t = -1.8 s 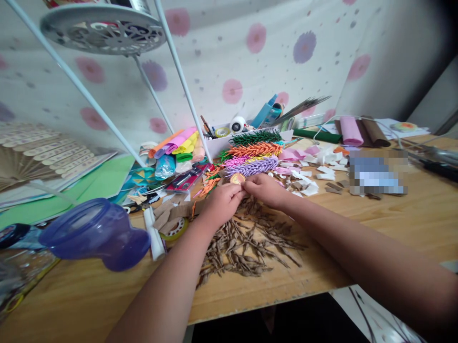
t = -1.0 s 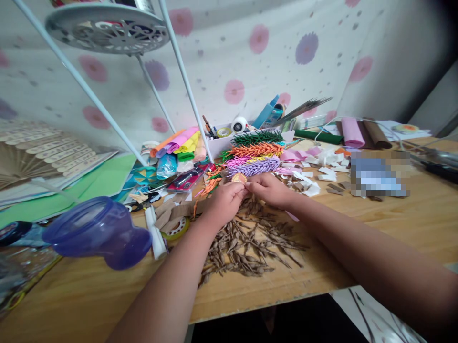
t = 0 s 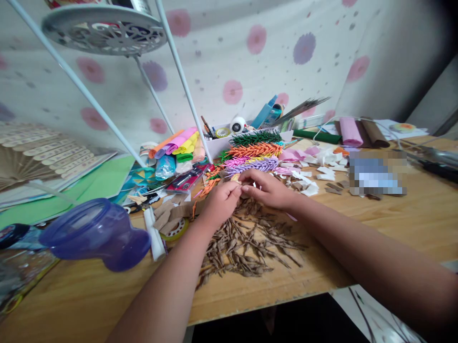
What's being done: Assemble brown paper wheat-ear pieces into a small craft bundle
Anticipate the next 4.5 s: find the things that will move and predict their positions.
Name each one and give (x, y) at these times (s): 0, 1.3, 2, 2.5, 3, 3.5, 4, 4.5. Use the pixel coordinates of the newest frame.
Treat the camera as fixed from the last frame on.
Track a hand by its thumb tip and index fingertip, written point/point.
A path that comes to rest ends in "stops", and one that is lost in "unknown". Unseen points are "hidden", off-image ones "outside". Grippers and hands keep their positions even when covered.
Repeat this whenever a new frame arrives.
left hand: (241, 188)/(237, 201) (244, 189)/(244, 200) (245, 188)/(243, 193) (242, 187)/(242, 195) (243, 190)/(244, 197) (240, 185)/(241, 195) (241, 187)/(241, 198) (241, 189)/(242, 189)
right hand: (244, 189)/(240, 185) (244, 183)/(246, 189) (246, 188)/(243, 187) (246, 193)/(240, 187) (246, 191)/(250, 197) (242, 189)/(244, 195) (244, 191)/(247, 194) (243, 186)/(248, 196)

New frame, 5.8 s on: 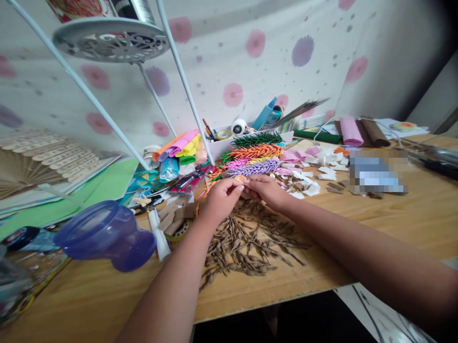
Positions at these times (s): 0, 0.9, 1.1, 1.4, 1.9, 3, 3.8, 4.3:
left hand: (242, 188)/(245, 190) (240, 184)/(242, 191) (240, 185)/(240, 190) (241, 185)/(240, 188) (242, 189)/(239, 188) (241, 188)/(241, 185) (242, 190)/(244, 185) (246, 192)/(242, 177)
right hand: (243, 182)/(251, 191) (243, 185)/(246, 194) (243, 186)/(245, 191) (243, 186)/(245, 187) (243, 185)/(246, 192) (244, 187)/(246, 187) (247, 187)/(249, 191) (257, 179)/(256, 181)

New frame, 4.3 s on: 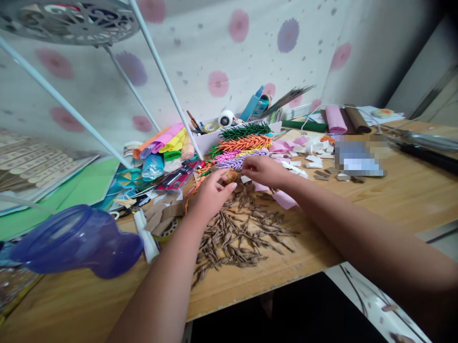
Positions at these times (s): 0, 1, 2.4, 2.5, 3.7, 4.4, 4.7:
left hand: (234, 186)/(230, 171) (232, 193)/(234, 193) (223, 186)/(228, 186) (219, 185)/(226, 185) (220, 181)/(222, 177) stops
right hand: (245, 172)/(245, 174) (256, 165)/(258, 169) (253, 179)/(250, 178) (252, 171)/(250, 172) (243, 168)/(239, 166) (242, 170)/(242, 176) (241, 172)/(234, 170)

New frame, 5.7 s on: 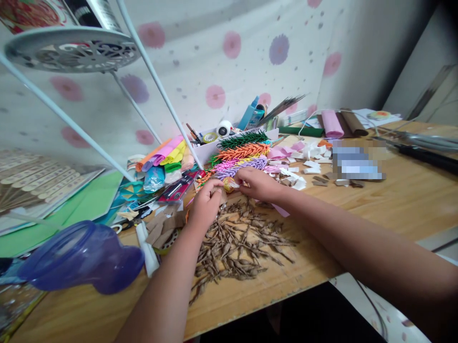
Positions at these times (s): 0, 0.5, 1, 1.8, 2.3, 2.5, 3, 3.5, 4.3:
small white piece of double-sided tape: (233, 185) (231, 189) (228, 190) (231, 194) (230, 193) (231, 194) (228, 193) (222, 186) hidden
left hand: (218, 190)/(223, 185) (233, 195)/(232, 192) (230, 193)/(231, 196) (229, 193)/(230, 201) (229, 192)/(230, 201) (233, 194)/(228, 203) (229, 195)/(227, 199) (222, 187)/(221, 192) (228, 190)/(227, 182)
right hand: (240, 186)/(238, 187) (235, 193)/(236, 193) (233, 196)/(232, 195) (236, 199)/(232, 198) (236, 196)/(232, 198) (234, 197)/(232, 200) (235, 195)/(234, 197) (241, 179)/(239, 178) (235, 179)/(236, 185)

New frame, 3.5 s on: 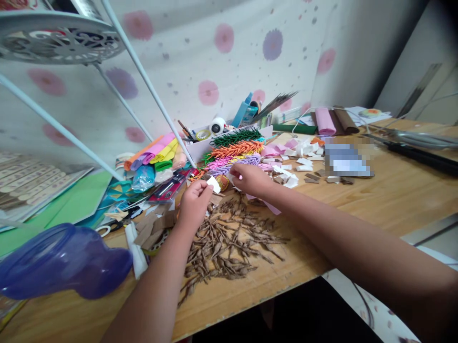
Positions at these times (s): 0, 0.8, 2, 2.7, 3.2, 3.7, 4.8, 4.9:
left hand: (214, 186)/(212, 191) (220, 189)/(218, 181) (218, 188)/(218, 195) (217, 190)/(217, 198) stops
right hand: (233, 178)/(232, 176) (226, 178)/(228, 184) (223, 181)/(230, 188) (229, 180)/(224, 175) (223, 192)/(225, 191) (226, 191)/(230, 188) (226, 188)/(231, 193) (224, 188)/(234, 193)

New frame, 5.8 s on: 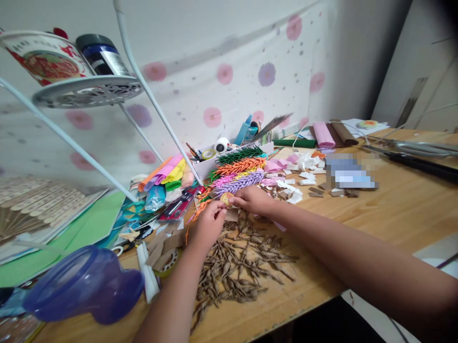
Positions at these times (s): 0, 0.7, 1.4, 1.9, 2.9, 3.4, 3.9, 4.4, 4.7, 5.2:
left hand: (224, 210)/(227, 207) (216, 205)/(216, 205) (224, 209)/(225, 209) (226, 213)/(227, 213) (224, 206)/(226, 211) (224, 207)/(227, 213) stops
right hand: (230, 200)/(239, 208) (229, 207)/(224, 206) (227, 212)/(225, 211) (226, 217)/(226, 210) (227, 209)/(228, 209) (229, 206)/(228, 207) (230, 207)/(229, 208) (228, 212)/(230, 210) stops

